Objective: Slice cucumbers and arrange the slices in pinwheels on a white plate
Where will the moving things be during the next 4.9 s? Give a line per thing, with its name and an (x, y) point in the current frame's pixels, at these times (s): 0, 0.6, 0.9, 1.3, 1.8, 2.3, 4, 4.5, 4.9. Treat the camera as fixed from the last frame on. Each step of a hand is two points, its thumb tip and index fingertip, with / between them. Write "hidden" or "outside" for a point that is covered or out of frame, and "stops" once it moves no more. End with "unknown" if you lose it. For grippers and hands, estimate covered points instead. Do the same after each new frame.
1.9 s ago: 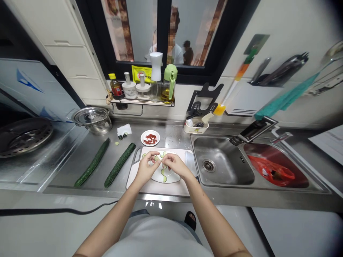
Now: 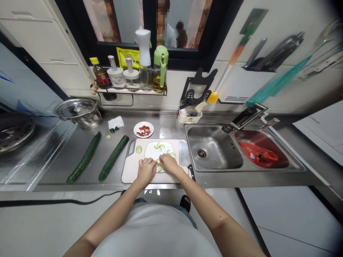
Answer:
thin cucumber slice: (139, 148) (139, 148) (139, 148) (139, 148) (139, 148) (139, 148) (139, 149) (155, 154) (154, 153)
left hand: (155, 165)/(157, 164) (155, 168)/(159, 167) (155, 168)/(159, 167) (154, 168)/(159, 166) (154, 169)/(158, 169) (153, 169)/(156, 169) (140, 150)/(140, 149) (155, 154)/(154, 153) (152, 152)/(151, 151)
right hand: (160, 162)/(161, 162) (163, 158)/(162, 158) (164, 159)/(163, 160) (163, 163)/(162, 165) (163, 163)/(162, 165) (164, 163)/(163, 164) (171, 159)/(169, 158) (158, 154)/(155, 153) (158, 150)/(156, 152)

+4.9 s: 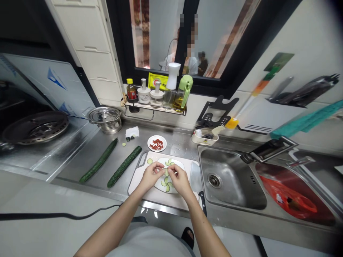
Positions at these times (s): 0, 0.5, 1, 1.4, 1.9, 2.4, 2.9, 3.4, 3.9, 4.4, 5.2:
thin cucumber slice: (166, 171) (164, 169) (163, 165) (163, 162) (163, 160) (161, 163) (160, 167) stops
left hand: (164, 169)/(163, 168) (161, 163)/(162, 165) (163, 167)/(160, 158) (164, 165)/(160, 153) (163, 163)/(161, 150) (160, 165)/(160, 158) (157, 166)/(161, 161) (158, 166)/(161, 165) stops
right hand: (170, 169)/(167, 170) (168, 168)/(165, 169) (167, 169)/(164, 170) (166, 167)/(165, 171) (165, 165)/(164, 168) (162, 169)/(161, 170) (162, 170)/(160, 172) (162, 169)/(161, 170) (161, 174)/(160, 174) stops

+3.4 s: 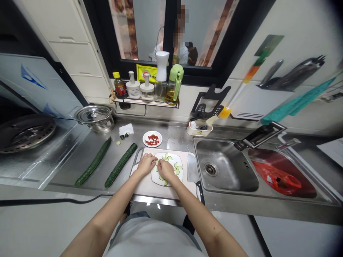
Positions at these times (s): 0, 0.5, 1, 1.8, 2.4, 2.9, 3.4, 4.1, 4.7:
thin cucumber slice: (146, 157) (146, 157) (146, 157) (146, 157) (146, 157) (147, 157) (156, 158) (162, 158) (162, 158)
left hand: (155, 162)/(158, 160) (156, 163)/(157, 160) (156, 163)/(157, 160) (155, 163)/(157, 161) (143, 158)/(143, 154) (146, 158)/(145, 156) (155, 155)/(153, 153) (157, 154)/(161, 160) (160, 160)/(161, 154)
right hand: (160, 164)/(159, 165) (159, 168)/(158, 168) (158, 168)/(158, 168) (159, 168)/(159, 169) (165, 166)/(163, 165) (171, 170)/(168, 169) (170, 161)/(167, 159) (165, 155)/(164, 158) (164, 157)/(162, 160)

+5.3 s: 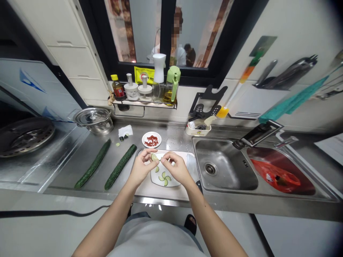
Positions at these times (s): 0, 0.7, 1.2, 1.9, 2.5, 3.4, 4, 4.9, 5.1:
thin cucumber slice: (155, 158) (157, 161) (157, 164) stops
left hand: (159, 161)/(157, 152) (156, 162)/(155, 159) (154, 166)/(155, 164) (155, 166)/(155, 166) (156, 169)/(157, 168) (157, 169)/(158, 168) (158, 169)/(157, 168) (151, 167)/(150, 166) (151, 166)/(151, 165)
right hand: (162, 159)/(163, 162) (160, 159)/(161, 162) (159, 163)/(159, 164) (160, 164)/(160, 163) (161, 164)/(161, 164) (162, 165)/(161, 165) (161, 165)/(160, 166) (161, 168)/(159, 168) (159, 168)/(158, 168)

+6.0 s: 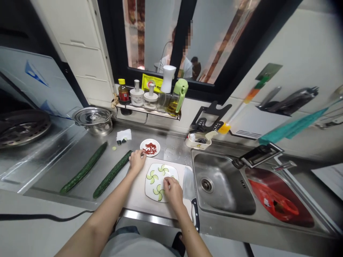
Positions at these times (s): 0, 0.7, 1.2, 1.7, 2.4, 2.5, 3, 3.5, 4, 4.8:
small red chili piece: hidden hidden (150, 148) (161, 157) (165, 165) (165, 167) stops
left hand: (145, 154)/(145, 152) (145, 148)/(145, 150) (152, 148)/(151, 149) (161, 156)/(160, 158) (160, 163)/(160, 162) (159, 165)/(160, 164) (161, 167)/(161, 167) (162, 168)/(162, 167) (162, 168)/(162, 167) (158, 165)/(160, 164)
right hand: (167, 180)/(164, 181) (169, 179)/(166, 179) (170, 172)/(167, 173) (163, 159)/(161, 159) (168, 166)/(167, 167) (167, 168)/(167, 170) (166, 169)/(165, 171) (166, 169)/(165, 170) (166, 169)/(166, 170) (169, 168)/(168, 169)

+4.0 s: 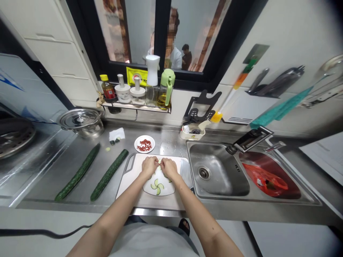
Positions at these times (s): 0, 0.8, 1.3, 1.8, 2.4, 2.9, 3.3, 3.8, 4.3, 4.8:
small red chili piece: hidden hidden hidden hidden (140, 145) (147, 146) (154, 154) (159, 159) (171, 167) (170, 174)
left hand: (158, 163)/(158, 162) (154, 160)/(155, 160) (135, 146)/(136, 145) (139, 147)/(137, 146) (141, 147)/(140, 146) (149, 147)/(147, 147) (155, 154)/(152, 152) (160, 161)/(157, 158) (160, 167)/(160, 165) (164, 175)/(166, 173)
right hand: (163, 163)/(162, 165) (165, 162)/(164, 163) (174, 171)/(173, 174) (175, 172)/(174, 175) (175, 173)/(173, 175) (171, 168)/(169, 170) (165, 160)/(163, 161) (162, 162)/(160, 162) (173, 167)/(171, 169) (173, 173)/(172, 175)

